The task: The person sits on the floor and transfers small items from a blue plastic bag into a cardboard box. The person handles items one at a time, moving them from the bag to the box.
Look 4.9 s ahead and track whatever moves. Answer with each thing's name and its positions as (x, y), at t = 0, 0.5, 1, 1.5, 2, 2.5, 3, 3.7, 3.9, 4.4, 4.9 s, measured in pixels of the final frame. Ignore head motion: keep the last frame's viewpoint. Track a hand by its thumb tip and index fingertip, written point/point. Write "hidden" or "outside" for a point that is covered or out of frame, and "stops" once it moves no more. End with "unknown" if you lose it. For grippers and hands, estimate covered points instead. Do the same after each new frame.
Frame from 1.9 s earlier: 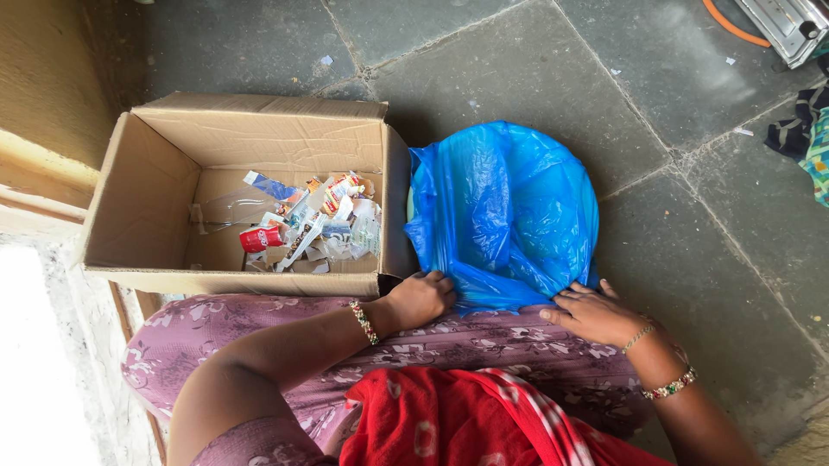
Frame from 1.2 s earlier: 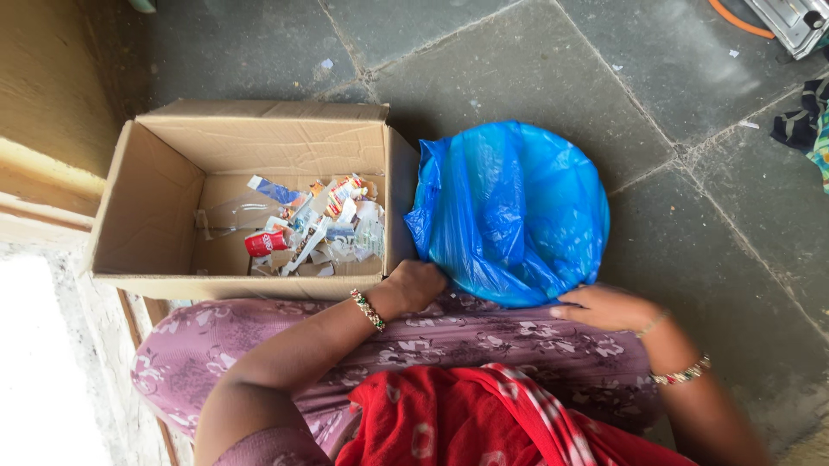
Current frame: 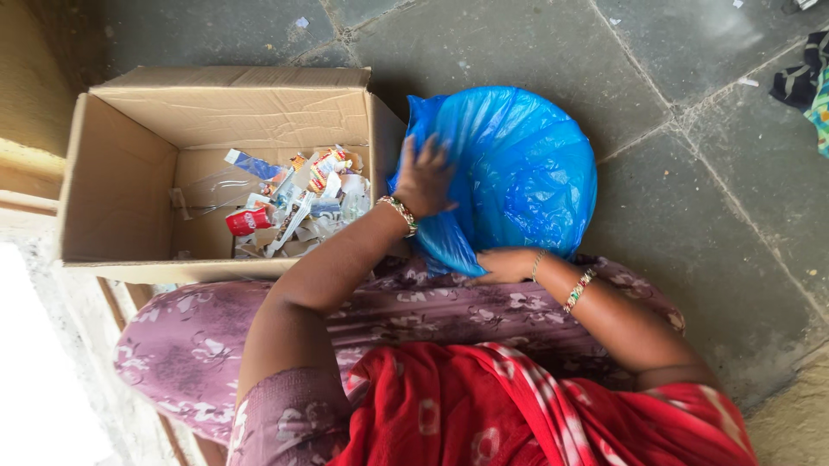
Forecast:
blue plastic bag: (503, 179) (504, 174) (522, 176) (504, 187) stops
orange and white wrapper scrap: (329, 166) (329, 166) (329, 166) (336, 149) (341, 135) (346, 122) (454, 144) (511, 204) (501, 221) stops
left hand: (456, 204)/(452, 163) (456, 215)/(453, 172) (340, 103)/(327, 98) (352, 157)/(341, 156) (353, 173)/(351, 165) (346, 127)/(334, 114) (438, 137)/(441, 131) (353, 115)/(339, 112) (372, 194)/(358, 177) (353, 146)/(345, 147) (445, 162)/(449, 156)
right hand: (466, 288)/(456, 275) (500, 224)/(495, 194) (478, 207)/(480, 195) (481, 173)/(480, 148) (475, 189)/(475, 164) (468, 194)/(467, 166) (462, 176)/(471, 133) (508, 178)/(523, 154) (494, 184)/(508, 158) (492, 182)/(504, 158) (461, 180)/(473, 140)

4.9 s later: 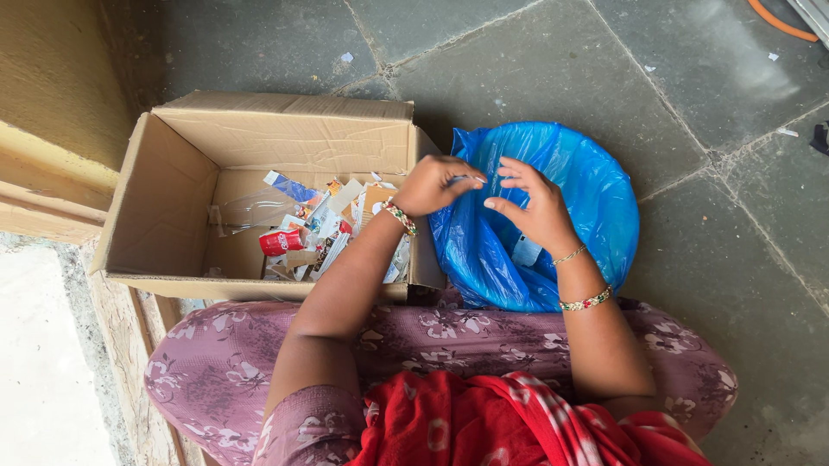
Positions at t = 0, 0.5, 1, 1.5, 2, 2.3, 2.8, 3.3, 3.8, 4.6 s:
thin white paper strip: (466, 179) (489, 182) (522, 171) (520, 241) (520, 241) (520, 241) (520, 241) hidden hidden hidden
brown corrugated cardboard piece: (376, 201) (376, 201) (376, 201) hidden hidden hidden (355, 146) (423, 196) (428, 196) (433, 198)
large white paper scrap: hidden hidden hidden hidden hidden hidden (393, 134) (464, 177) (501, 166) (503, 238)
left hand: (475, 185)/(479, 179) (485, 190)/(486, 190) (459, 153)/(463, 153) (380, 139)/(345, 109) (388, 189)/(385, 187) (398, 187)/(389, 183) (376, 113)/(376, 113) (456, 171)/(460, 160) (455, 175)/(460, 162) (456, 186)/(457, 168)
right hand: (490, 203)/(503, 165) (507, 183)/(510, 179) (546, 170)/(551, 167) (545, 190)/(551, 177) (537, 191)/(541, 184) (533, 192)/(537, 185) (515, 193)/(516, 185) (498, 189)/(501, 190) (552, 166)/(553, 166) (503, 197)/(506, 187)

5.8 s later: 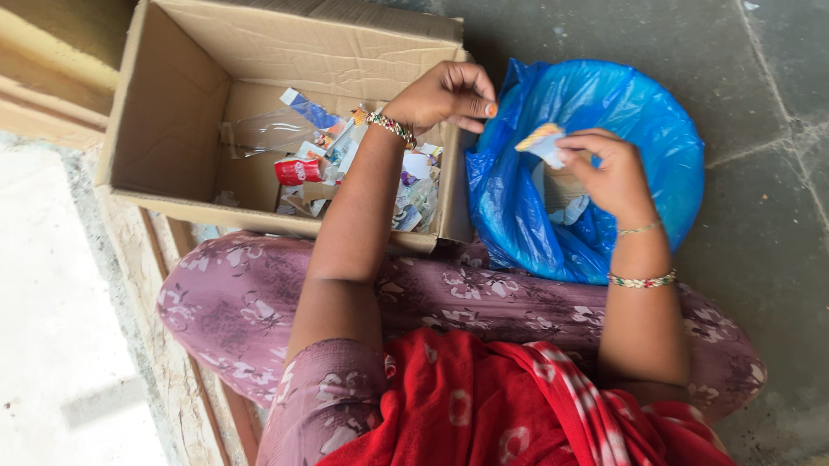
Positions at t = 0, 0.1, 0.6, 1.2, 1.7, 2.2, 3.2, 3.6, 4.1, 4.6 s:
white scrap with orange edge: (543, 144) (564, 142) (544, 177) stops
red and yellow printed wrapper scrap: hidden hidden hidden (413, 77) (544, 120) (552, 136) (562, 134) (595, 217) stops
left hand: (489, 110)/(489, 104) (463, 93)/(463, 83) (405, 128)/(400, 126) (415, 54)/(406, 49) (535, 109)/(541, 102) (538, 140)/(542, 129) (497, 101)/(503, 95) (422, 122)/(415, 123) (430, 158)/(424, 146) (484, 105)/(488, 97)
right hand: (564, 156)/(561, 145) (584, 155)/(588, 148) (567, 167)/(576, 159) (563, 162)/(574, 150) (550, 144)/(550, 135) (557, 144)/(558, 137) (604, 137)/(603, 128) (599, 166)/(602, 150) (594, 167)/(593, 154) (541, 167)/(553, 135)

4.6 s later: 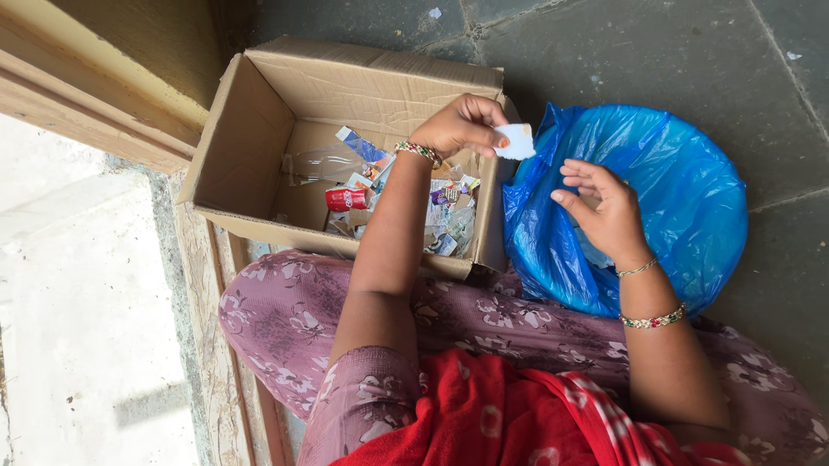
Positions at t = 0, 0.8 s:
small white paper scrap: (514, 141) (595, 198)
left hand: (502, 141)/(506, 134) (496, 131)/(478, 143)
right hand: (557, 196)/(568, 166) (615, 187)/(620, 170)

